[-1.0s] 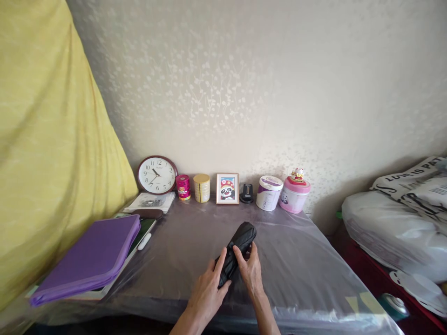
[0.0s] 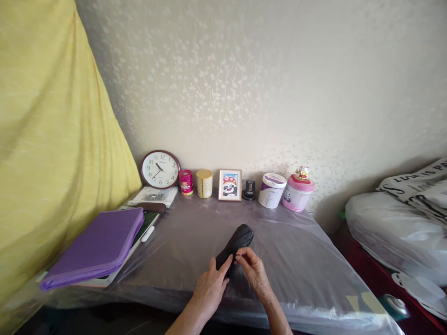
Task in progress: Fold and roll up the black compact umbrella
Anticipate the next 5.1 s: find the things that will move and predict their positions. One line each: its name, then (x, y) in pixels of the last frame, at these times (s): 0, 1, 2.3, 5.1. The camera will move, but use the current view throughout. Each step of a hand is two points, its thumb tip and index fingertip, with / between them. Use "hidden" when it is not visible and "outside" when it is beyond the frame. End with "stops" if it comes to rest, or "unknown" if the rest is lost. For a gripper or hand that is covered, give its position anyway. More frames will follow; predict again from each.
black compact umbrella: (233, 252) (229, 255) (231, 254) (240, 240)
left hand: (222, 278)/(231, 256) (208, 290)/(215, 256) (208, 285)/(215, 257) (228, 267)/(222, 276)
right hand: (239, 256)/(238, 257) (243, 240)/(240, 238) (268, 257)/(265, 255) (252, 249)/(252, 253)

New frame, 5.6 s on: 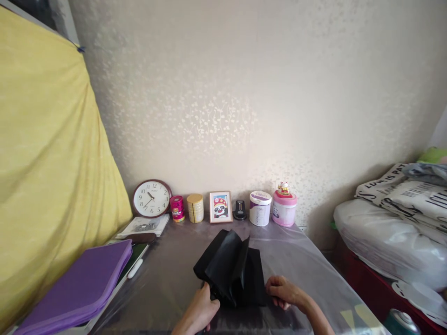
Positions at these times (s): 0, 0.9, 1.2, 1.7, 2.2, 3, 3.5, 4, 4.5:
black compact umbrella: (229, 270) (236, 284) (239, 284) (239, 286) (237, 292) (240, 289) stops
left hand: (221, 301)/(217, 284) (208, 323)/(215, 286) (207, 323)/(218, 287) (205, 328)/(218, 290) outside/(217, 301) (209, 326)/(227, 287) (213, 324)/(227, 287) (209, 326)/(228, 289) (210, 321)/(231, 292)
right hand: (267, 292)/(268, 294) (253, 266)/(239, 257) (263, 265)/(256, 267) (244, 256)/(239, 257) (230, 261)/(228, 264) (250, 248)/(247, 246) (247, 244)/(245, 248) (243, 242)/(244, 245) (237, 243)/(237, 247)

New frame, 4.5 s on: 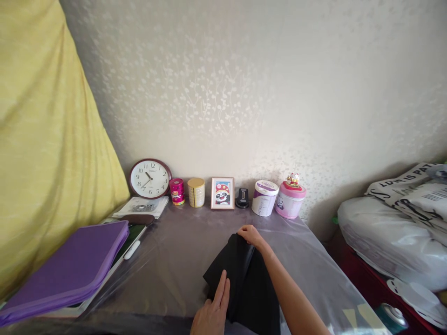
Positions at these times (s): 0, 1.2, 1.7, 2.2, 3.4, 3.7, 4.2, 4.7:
black compact umbrella: (241, 277) (240, 280) (240, 275) (239, 275) (238, 271) stops
left hand: (210, 309)/(232, 283) (210, 313)/(225, 280) (217, 304)/(220, 272) (216, 308)/(221, 273) (221, 309)/(222, 289) (226, 320)/(232, 280) (219, 325)/(228, 281) (216, 317)/(229, 278)
right hand: (240, 233)/(240, 237) (235, 239)/(232, 242) (272, 251)/(270, 252) (261, 268)/(261, 264) (221, 254)/(218, 250) (219, 260)/(214, 259) (220, 267)/(213, 267) (225, 252)/(221, 248)

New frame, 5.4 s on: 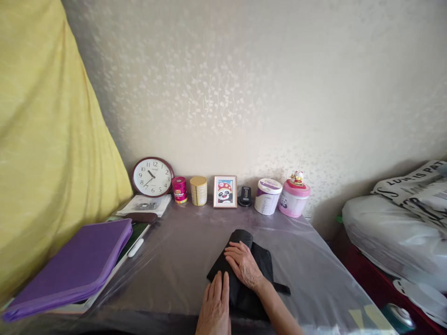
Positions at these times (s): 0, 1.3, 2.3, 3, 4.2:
right hand: (230, 253)/(224, 253) (272, 263)/(269, 266) (269, 254)/(264, 259) (238, 235)/(239, 233) (228, 262)/(220, 260)

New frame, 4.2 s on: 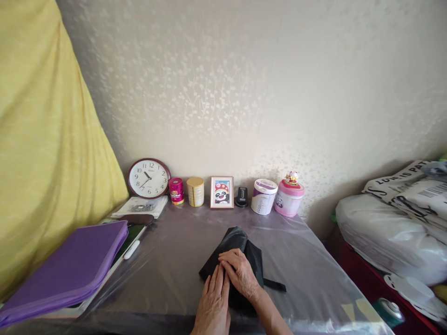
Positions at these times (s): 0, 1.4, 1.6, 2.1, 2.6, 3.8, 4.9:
left hand: (219, 310)/(227, 272) (214, 306)/(220, 263) (213, 304)/(218, 262) (213, 307)/(220, 264) (213, 311)/(222, 267) (213, 298)/(214, 276) (206, 311)/(218, 266)
right hand: (224, 261)/(217, 260) (269, 259)/(264, 260) (265, 253)/(260, 259) (266, 254)/(264, 265) (253, 239)/(250, 246) (221, 240)/(218, 240) (233, 229)/(229, 227)

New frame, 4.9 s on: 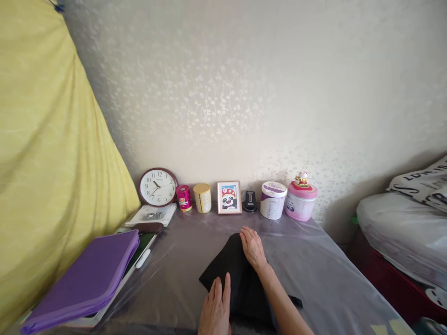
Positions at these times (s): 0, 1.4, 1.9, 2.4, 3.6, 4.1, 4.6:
black compact umbrella: (237, 274) (254, 283) (232, 277) (235, 280) stops
left hand: (216, 326)/(227, 276) (207, 318)/(216, 279) (211, 313)/(212, 279) (216, 321)/(208, 280) (216, 328)/(218, 291) (215, 319)/(213, 293) outside/(226, 288)

